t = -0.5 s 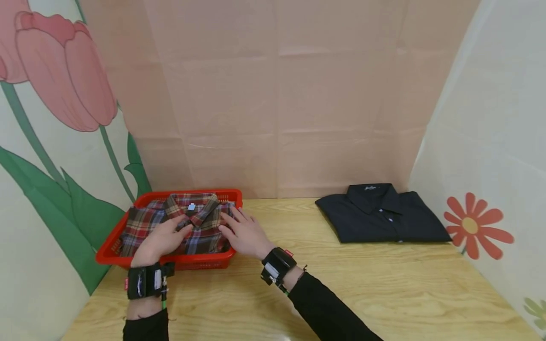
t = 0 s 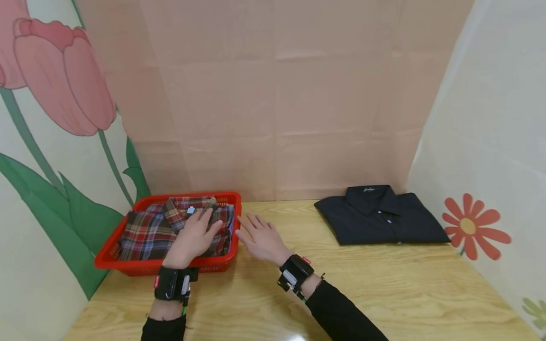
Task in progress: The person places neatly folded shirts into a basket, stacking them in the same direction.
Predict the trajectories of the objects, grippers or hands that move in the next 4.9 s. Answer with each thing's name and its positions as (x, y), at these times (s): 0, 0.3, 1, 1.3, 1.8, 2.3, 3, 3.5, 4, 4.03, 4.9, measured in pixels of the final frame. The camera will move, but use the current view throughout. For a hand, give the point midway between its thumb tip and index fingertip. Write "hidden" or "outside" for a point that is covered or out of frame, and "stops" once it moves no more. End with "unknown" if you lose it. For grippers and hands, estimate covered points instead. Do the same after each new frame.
left hand: (229, 215) (242, 217) (268, 225) (274, 229) (287, 235) (294, 246) (306, 245) (327, 239) (356, 246) stops
right hand: (251, 224) (255, 227) (280, 230) (284, 229) (293, 227) (308, 227) (352, 219) (366, 225) stops

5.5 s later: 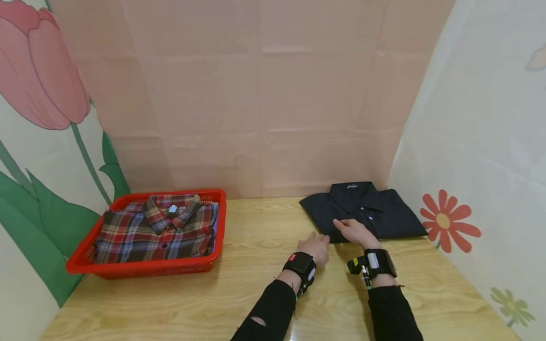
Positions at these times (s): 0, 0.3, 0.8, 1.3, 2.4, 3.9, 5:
folded dark navy collared shirt: (364, 214) (364, 214) (359, 217) (359, 217) (348, 222) (338, 230) (322, 222)
left hand: (343, 246) (340, 247) (339, 244) (338, 246) (322, 226) (318, 227) (305, 224)
right hand: (351, 221) (354, 220) (368, 212) (367, 219) (404, 232) (388, 230) (371, 214)

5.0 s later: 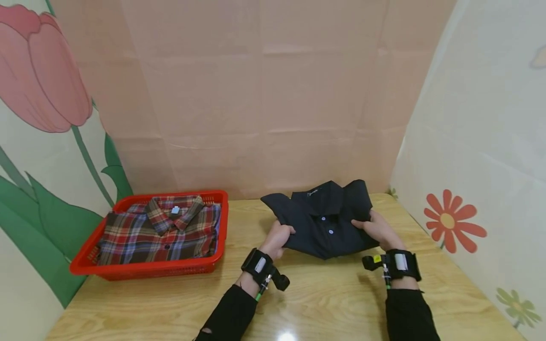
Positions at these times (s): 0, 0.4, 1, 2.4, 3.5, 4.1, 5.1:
folded dark navy collared shirt: (325, 223) (317, 221) (307, 222) (264, 210) (197, 205) (165, 219) (163, 226)
left hand: (308, 224) (298, 220) (291, 221) (242, 205) (168, 201) (133, 212) (116, 217)
right hand: (374, 214) (366, 211) (356, 211) (314, 204) (245, 208) (215, 214) (228, 209)

